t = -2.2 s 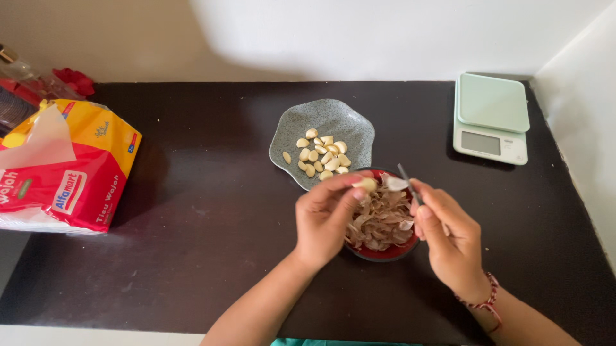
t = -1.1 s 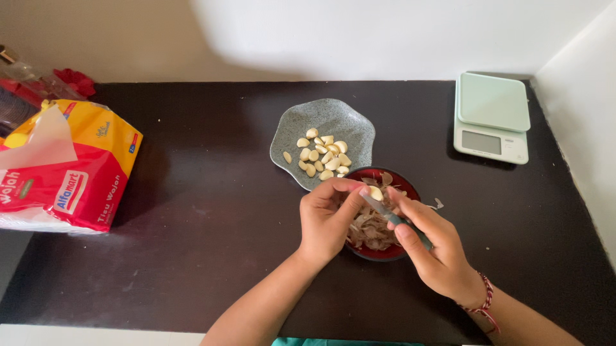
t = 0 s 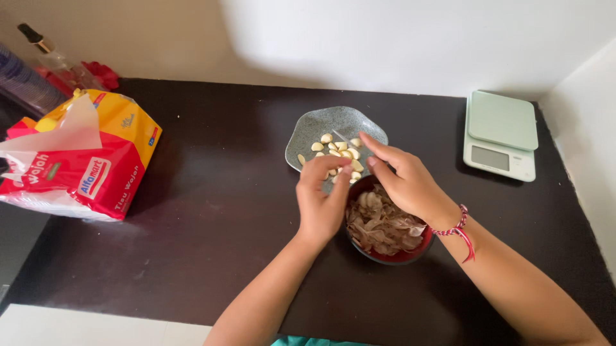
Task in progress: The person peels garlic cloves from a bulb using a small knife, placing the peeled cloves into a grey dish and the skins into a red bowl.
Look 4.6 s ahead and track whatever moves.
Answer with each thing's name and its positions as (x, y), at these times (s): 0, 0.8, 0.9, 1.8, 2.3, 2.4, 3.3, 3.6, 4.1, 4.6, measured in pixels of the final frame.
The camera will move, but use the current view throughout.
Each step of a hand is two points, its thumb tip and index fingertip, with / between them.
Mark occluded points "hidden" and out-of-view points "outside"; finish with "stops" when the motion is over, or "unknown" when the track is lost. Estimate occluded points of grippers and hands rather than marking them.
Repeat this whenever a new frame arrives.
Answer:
small knife with teal handle: (360, 148) (406, 204) (411, 202) (409, 220) (406, 226) (409, 224) (424, 227) (431, 214) (416, 218) (417, 223)
garlic bulb: (369, 202) (380, 209) (383, 205) (392, 201) (396, 205) (396, 206) (397, 209) (396, 211) (381, 215) (380, 216)
left hand: (349, 167)/(351, 161) (381, 215)/(383, 201) (386, 208)/(384, 196) (410, 231)/(397, 188) (409, 231)/(404, 191) (408, 230)/(404, 192) (404, 231)/(400, 198) (400, 231)/(400, 204) (394, 221)/(401, 209) (382, 225)/(404, 206)
right hand: (373, 159)/(361, 131) (412, 212)/(402, 182) (418, 211)/(409, 185) (415, 229)/(407, 196) (413, 235)/(406, 206) (418, 235)/(411, 204) (433, 232)/(416, 205) (445, 223)/(419, 197) (428, 226)/(405, 205) (430, 229)/(406, 204)

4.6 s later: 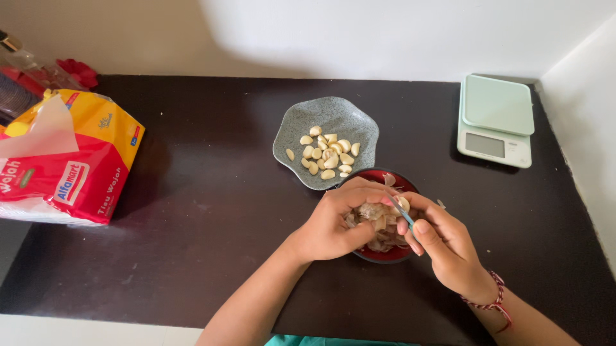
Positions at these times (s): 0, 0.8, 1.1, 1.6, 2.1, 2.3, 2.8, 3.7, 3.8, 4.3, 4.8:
small knife with teal handle: (406, 217) (387, 215) (379, 210) (395, 206) (399, 215) (401, 215) (400, 217) stops
garlic bulb: (367, 213) (369, 217) (371, 217) (376, 218) (376, 238) stops
garlic clove: (402, 204) (392, 208) (392, 208) (396, 199) (387, 200) (369, 184) (386, 193) (389, 197) (386, 198) (387, 202) (383, 203)
left hand: (370, 221)/(392, 201) (395, 219)/(388, 198) (397, 218)/(383, 209) (398, 217)/(393, 194) (392, 209)/(392, 193) (372, 196)/(370, 178) (374, 198)/(383, 191) (382, 207)/(386, 191) (384, 208)/(386, 186) (387, 212)/(384, 204) (386, 212)/(381, 212)
right hand: (420, 224)/(395, 198) (404, 226)/(393, 197) (406, 227)/(394, 199) (412, 217)/(406, 185) (401, 223)/(405, 185) (402, 223)/(407, 186) (408, 227)/(403, 195) (411, 226)/(399, 197) (411, 228)/(399, 198) (410, 229)/(395, 199) (408, 232)/(394, 203)

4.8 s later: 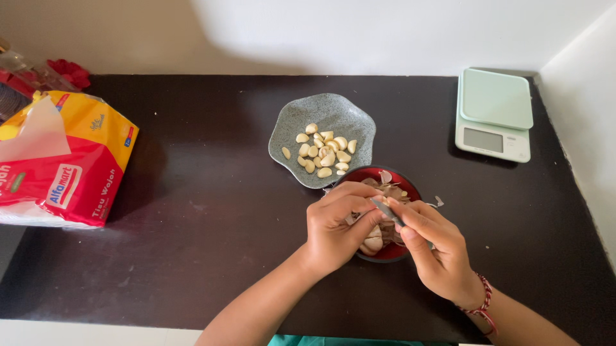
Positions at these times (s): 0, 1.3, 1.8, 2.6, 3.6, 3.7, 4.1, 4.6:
small knife with teal handle: (395, 217) (402, 216) (410, 204) (401, 210) (409, 208) (412, 204) (421, 194) (399, 217)
garlic clove: (380, 201) (389, 207) (368, 186) (378, 193) (383, 194) (372, 188) (358, 176) (381, 191)
left hand: (383, 210)/(379, 211) (387, 212)/(386, 207) (368, 195)/(360, 187) (375, 196)/(385, 178) (383, 202)/(380, 192) (372, 195)/(370, 181) (357, 186)/(353, 172) (376, 200)/(376, 189)
right hand: (406, 230)/(392, 201) (410, 226)/(393, 200) (418, 215)/(401, 188) (406, 220)/(398, 188) (414, 216)/(395, 190) (417, 212)/(401, 186) (427, 207)/(414, 177) (405, 229)/(400, 192)

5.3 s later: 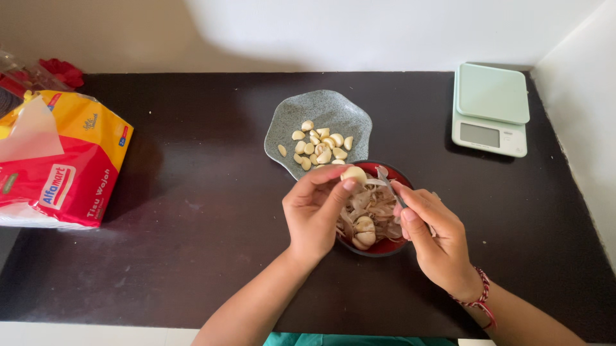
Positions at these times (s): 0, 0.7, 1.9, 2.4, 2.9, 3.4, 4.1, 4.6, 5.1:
small knife with teal handle: (400, 201) (398, 206) (401, 204) (392, 207) (391, 209) (401, 204) (395, 205) stops
garlic clove: (353, 176) (361, 177) (377, 186) (374, 186) (369, 191) (378, 192) (372, 197) (377, 186) (376, 191)
left hand: (350, 183)/(346, 171) (357, 186)/(358, 172) (370, 191)/(379, 178) (377, 199)/(373, 175) (372, 199)/(373, 177) (380, 203)/(379, 181) (377, 206)/(373, 191) (381, 202)/(377, 178) (380, 205)/(374, 183)
right hand: (408, 213)/(396, 185) (405, 216)/(400, 181) (408, 213)/(389, 186) (400, 219)/(386, 188) (402, 218)/(383, 196) (409, 212)/(391, 187) stops

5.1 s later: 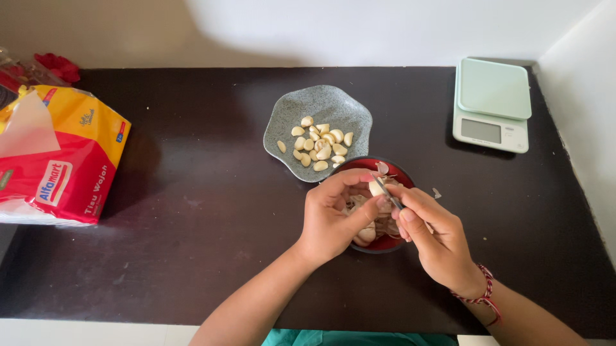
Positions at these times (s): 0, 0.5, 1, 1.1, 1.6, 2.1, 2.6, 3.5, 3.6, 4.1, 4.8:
small knife with teal handle: (396, 202) (400, 198) (409, 192) (416, 186) (397, 198) (391, 198) (394, 203) stops
garlic clove: (376, 187) (376, 191) (366, 183) (354, 178) (358, 167) (357, 167) (371, 180) (381, 192) stops
left hand: (381, 202)/(375, 179) (379, 200)/(378, 182) (364, 189)/(372, 176) (353, 183)/(361, 170) (355, 176)/(355, 163) (353, 176)/(353, 164) (369, 190)/(372, 173) (382, 201)/(381, 191) (383, 202)/(381, 192) (381, 199)/(381, 192) (377, 198)/(380, 193)
right hand: (407, 213)/(389, 186) (409, 209)/(394, 182) (415, 206)/(403, 179) (421, 201)/(412, 169) (405, 207)/(389, 181) (402, 210)/(388, 185) (403, 212)/(391, 179) (405, 216)/(389, 184) stops

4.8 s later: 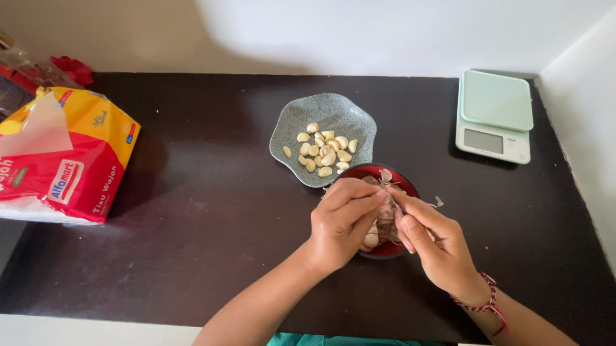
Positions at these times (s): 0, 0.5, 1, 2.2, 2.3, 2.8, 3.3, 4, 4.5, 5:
small knife with teal handle: (399, 209) (401, 209) (401, 211) (412, 202) (411, 202) (397, 219) (402, 210) (399, 213) (399, 217) (403, 210)
garlic clove: (386, 196) (387, 196) (388, 198) (364, 178) (362, 176) (378, 185) (375, 185) (386, 196) stops
left hand: (381, 203)/(384, 198) (382, 206)/(386, 200) (383, 207)/(385, 199) (363, 188)/(364, 172) (360, 182)/(363, 169) (375, 195)/(376, 177) (373, 196)/(369, 179) (387, 209)/(390, 189) (382, 203)/(387, 185) (386, 206)/(384, 190)
right hand: (407, 221)/(390, 191) (410, 219)/(391, 191) (408, 224)/(393, 192) (418, 213)/(404, 185) (418, 214)/(405, 185) (405, 230)/(398, 188) (410, 223)/(398, 192) (407, 225)/(394, 194) (407, 228)/(401, 188) (411, 223)/(399, 193)

